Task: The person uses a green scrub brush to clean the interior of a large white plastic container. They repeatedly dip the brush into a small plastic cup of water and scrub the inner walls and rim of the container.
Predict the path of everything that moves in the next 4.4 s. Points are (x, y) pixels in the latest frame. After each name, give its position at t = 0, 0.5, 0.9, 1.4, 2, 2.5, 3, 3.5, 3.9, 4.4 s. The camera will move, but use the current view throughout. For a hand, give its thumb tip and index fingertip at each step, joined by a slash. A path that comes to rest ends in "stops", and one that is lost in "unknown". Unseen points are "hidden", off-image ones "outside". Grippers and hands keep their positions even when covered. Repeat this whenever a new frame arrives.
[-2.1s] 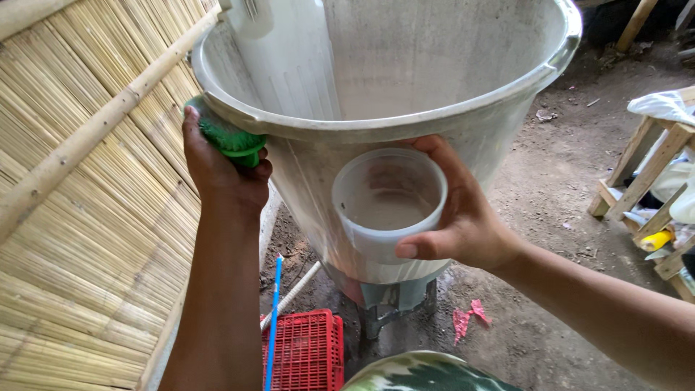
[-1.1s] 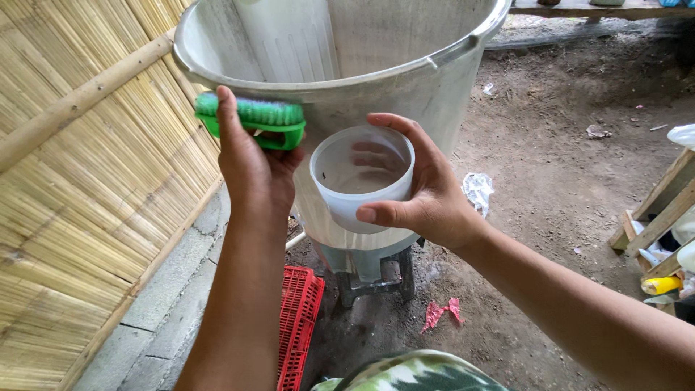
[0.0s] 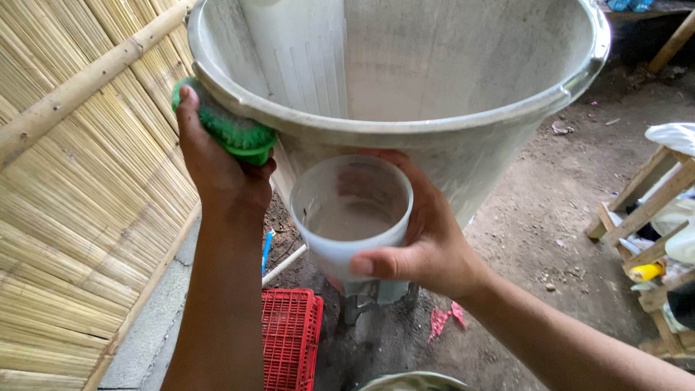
green scrub brush: (228, 126) (255, 155) (309, 188) (288, 186) (269, 197) (358, 199) (372, 214) (301, 217) (314, 218) (380, 215)
small translucent plastic cup: (352, 213) (421, 222) (475, 218) (486, 222) (487, 216) (530, 187) (527, 190) (528, 188) (526, 189) (534, 163)
left hand: (184, 91)/(223, 91) (212, 123)/(242, 121) (273, 165)/(281, 152) (246, 159)/(257, 151) (222, 170)/(243, 164) (342, 184)/(319, 175) (363, 207)/(324, 187) (269, 194)/(254, 190) (280, 200)/(279, 193) (374, 202)/(343, 202)
right hand: (357, 269)/(358, 152) (463, 271)/(395, 158) (523, 262)/(438, 153) (528, 271)/(457, 154) (531, 265)/(457, 150) (577, 221)/(485, 125) (577, 221)/(476, 134) (584, 220)/(478, 144) (582, 220)/(478, 144) (585, 183)/(481, 126)

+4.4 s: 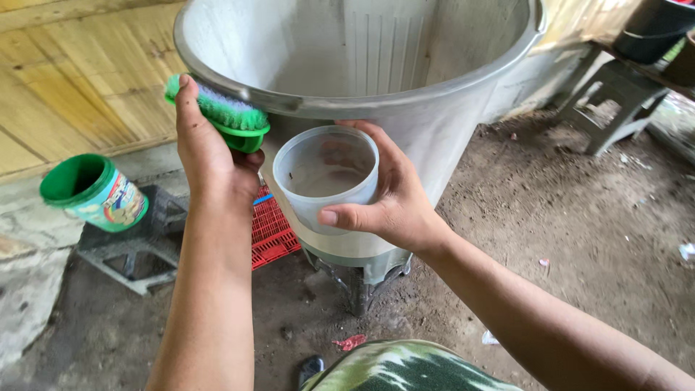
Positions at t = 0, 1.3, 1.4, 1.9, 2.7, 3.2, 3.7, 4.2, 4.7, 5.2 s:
green scrub brush: (224, 113) (200, 128) (203, 131) (230, 156) (212, 157) (209, 154) (196, 143) (170, 154) (210, 171) (267, 190)
small translucent plastic cup: (327, 176) (327, 186) (333, 187) (386, 185) (367, 202) (318, 210) (310, 198) (347, 200) (397, 188) (435, 184)
left hand: (182, 75)/(214, 87) (157, 88)/(189, 102) (159, 94)/(189, 108) (183, 122)/(207, 130) (162, 123)/(182, 130) (171, 115)/(185, 115) (200, 116)/(187, 132) (139, 114)/(136, 133) (161, 138)/(184, 141) (226, 176)/(236, 169)
right hand: (326, 218)/(338, 124) (347, 233)/(323, 136) (359, 233)/(323, 136) (428, 219)/(354, 134) (413, 237)/(326, 151) (352, 241)/(282, 166) (342, 221)/(283, 154) (385, 235)/(320, 154) (443, 220)/(359, 142) (473, 215)/(395, 133)

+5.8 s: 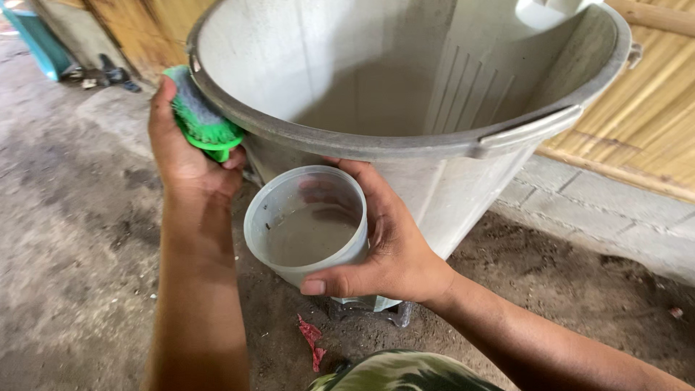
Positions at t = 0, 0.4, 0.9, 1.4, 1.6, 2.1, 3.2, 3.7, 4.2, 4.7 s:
green scrub brush: (202, 114) (192, 114) (215, 156) (262, 182) (268, 180) (217, 158) (289, 187) (300, 194) (232, 186) (236, 185)
small translucent plastic cup: (306, 226) (295, 225) (371, 252) (423, 265) (405, 259) (366, 246) (443, 235) (466, 241) (395, 252) (377, 256)
left hand: (162, 72)/(211, 77) (144, 74)/(199, 71) (162, 134)/(202, 116) (204, 173)/(242, 147) (213, 169)/(255, 142) (161, 137)/(211, 121) (242, 174)/(266, 138) (252, 192)/(272, 153) (176, 174)/(206, 149) (174, 171)/(220, 150)
right hand: (315, 290)/(321, 157) (306, 289)/(311, 161) (392, 318)/(361, 173) (456, 333)/(403, 180) (434, 325)/(389, 174) (384, 311)/(360, 180) (500, 280)/(400, 179) (528, 284)/(405, 177) (438, 306)/(364, 177) (401, 312)/(361, 186)

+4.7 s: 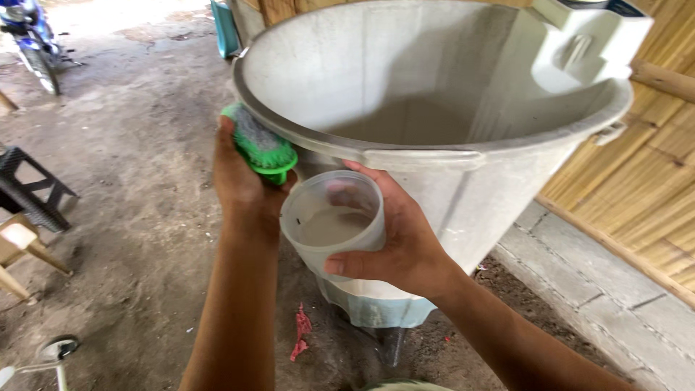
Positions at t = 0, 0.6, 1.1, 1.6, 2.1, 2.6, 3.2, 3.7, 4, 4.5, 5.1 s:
green scrub brush: (262, 143) (307, 162) (334, 189) (279, 169) (301, 181) (357, 191) (357, 199) (298, 210) (342, 202) (397, 215) (392, 221)
small translucent plastic cup: (333, 223) (423, 227) (474, 239) (463, 237) (477, 239) (518, 222) (541, 225) (512, 242) (523, 235) (578, 209) (593, 210)
left hand: (221, 118)/(258, 114) (267, 145)/(298, 128) (298, 182)/(314, 157) (240, 154)/(276, 139) (259, 170)/(300, 151) (336, 194)/(347, 162) (340, 204)/(342, 175) (276, 209)/(287, 191) (323, 210)/(327, 193) (399, 230)/(376, 207) (386, 232)/(372, 202)
right hand: (333, 270)/(343, 166) (455, 274)/(407, 170) (522, 279)/(438, 188) (516, 284)/(437, 193) (526, 288)/(443, 180) (567, 262)/(476, 166) (605, 267)/(489, 174) (563, 289)/(477, 189) (575, 280)/(483, 176) (635, 239)/(530, 162) (650, 242)/(548, 161)

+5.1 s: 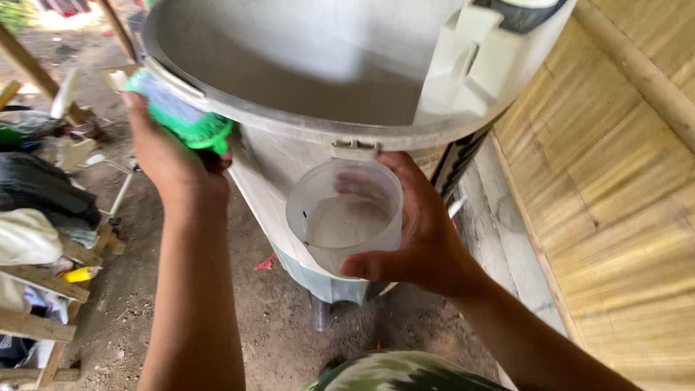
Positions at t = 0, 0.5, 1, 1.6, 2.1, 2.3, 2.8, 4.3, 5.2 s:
green scrub brush: (182, 111) (208, 115) (266, 128) (303, 154) (246, 128) (254, 130) (328, 167) (517, 136) (532, 123)
small translucent plastic cup: (345, 215) (359, 210) (410, 205) (455, 214) (422, 193) (428, 190) (497, 205) (579, 197) (588, 180)
left hand: (123, 90)/(178, 87) (155, 101)/(206, 103) (219, 115)/(260, 120) (262, 148)/(292, 136) (197, 123)/(241, 123) (211, 124)/(256, 125) (296, 163)/(314, 152) (519, 137)/(492, 147) (511, 123)/(506, 135)
right hand: (351, 274)/(366, 152) (364, 264)/(371, 157) (428, 256)/(408, 134) (493, 263)/(437, 140) (443, 247)/(426, 129) (449, 240)/(430, 128) (531, 247)/(480, 142) (592, 229)/(578, 142) (595, 209)/(592, 126)

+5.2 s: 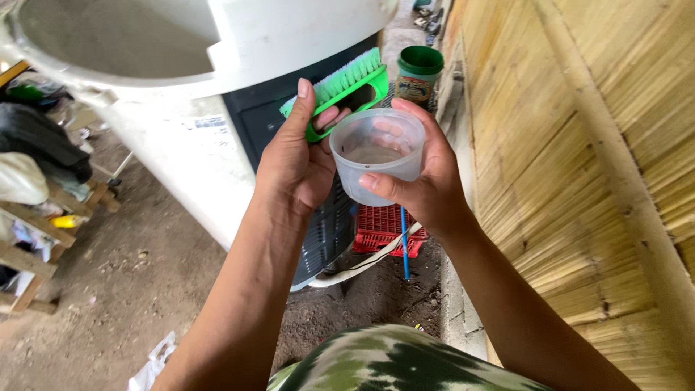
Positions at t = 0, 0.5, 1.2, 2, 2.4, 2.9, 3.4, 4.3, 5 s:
green scrub brush: (340, 93) (320, 113) (342, 99) (380, 160) (387, 117) (345, 108) (357, 94) (289, 112) (358, 85)
small translucent plastic cup: (377, 154) (366, 164) (414, 153) (416, 161) (411, 163) (406, 140) (415, 141) (369, 164) (418, 128)
left hand: (300, 87)/(326, 105) (291, 113)/(304, 122) (343, 113)/(341, 101) (353, 172)/(377, 154) (370, 139)/(363, 124) (336, 118)/(346, 127) (358, 101)/(362, 102) (280, 122)/(296, 118) (363, 93)/(372, 94)
right hand: (368, 181)/(395, 103) (362, 193)/(376, 110) (404, 184)/(431, 107) (386, 206)/(405, 120) (397, 178)/(420, 110) (392, 157)/(422, 101) (399, 156)/(432, 103) (352, 186)/(395, 125) (405, 150)/(437, 89)

